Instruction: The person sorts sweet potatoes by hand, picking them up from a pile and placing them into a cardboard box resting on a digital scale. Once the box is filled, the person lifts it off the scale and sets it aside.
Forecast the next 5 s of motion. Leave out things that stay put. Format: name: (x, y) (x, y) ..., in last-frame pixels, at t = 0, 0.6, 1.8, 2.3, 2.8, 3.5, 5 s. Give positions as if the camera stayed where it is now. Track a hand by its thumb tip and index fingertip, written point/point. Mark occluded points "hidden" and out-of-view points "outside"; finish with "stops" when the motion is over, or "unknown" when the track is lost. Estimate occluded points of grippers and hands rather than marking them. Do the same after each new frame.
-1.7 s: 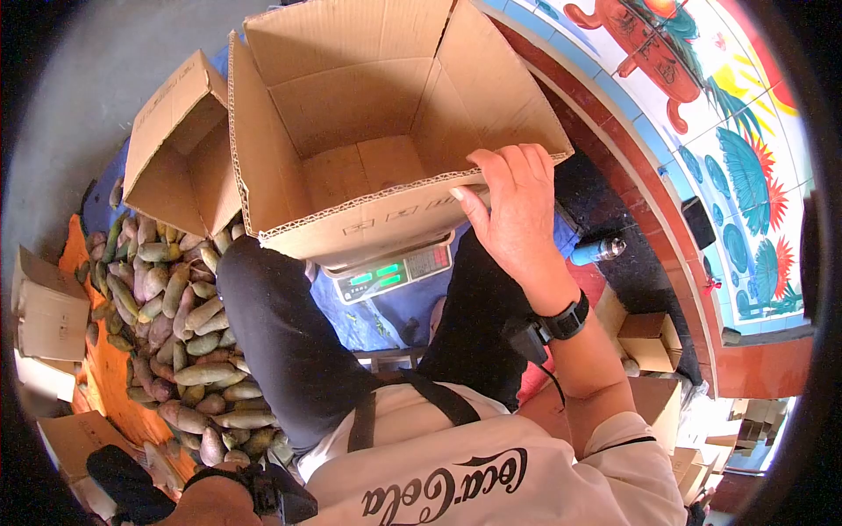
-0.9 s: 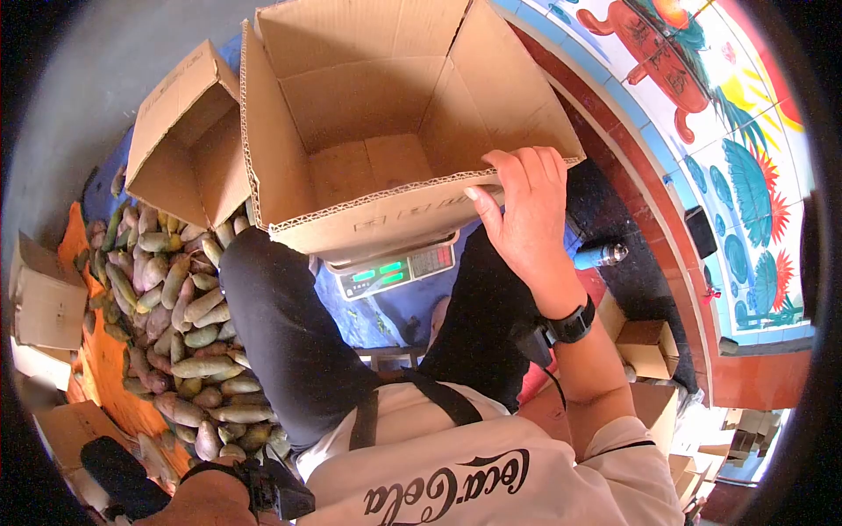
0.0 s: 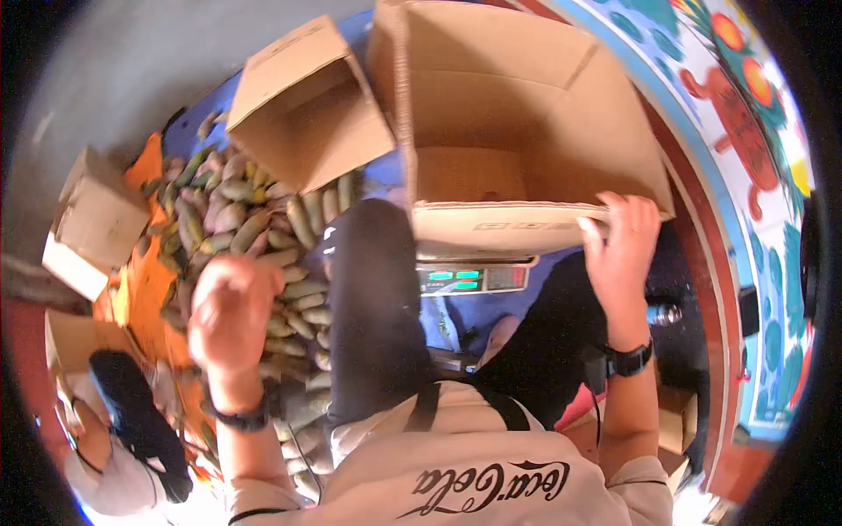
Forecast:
large round brown sweet potato: hidden hidden (274, 329) (363, 145) hidden hidden hidden
left hand: (209, 303)/(244, 282) (298, 384)/(287, 374) (281, 333)/(266, 318) (397, 209)/(325, 100) (479, 190)/(480, 151) (295, 355)/(287, 351) (278, 333)/(261, 325)

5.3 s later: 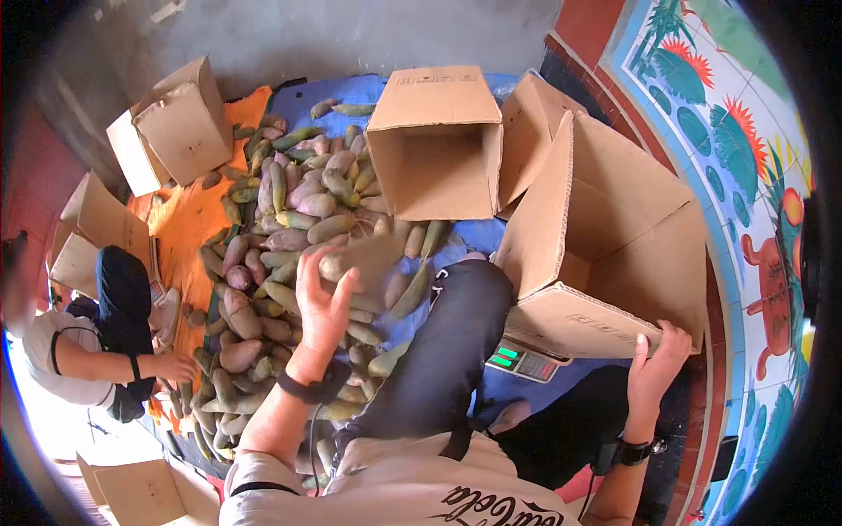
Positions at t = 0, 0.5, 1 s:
elongated greenish-brown sweet potato: (360, 262) (601, 267) hidden
left hand: (354, 274)/(333, 252) (596, 291)/(597, 237) (532, 290)/(544, 263)

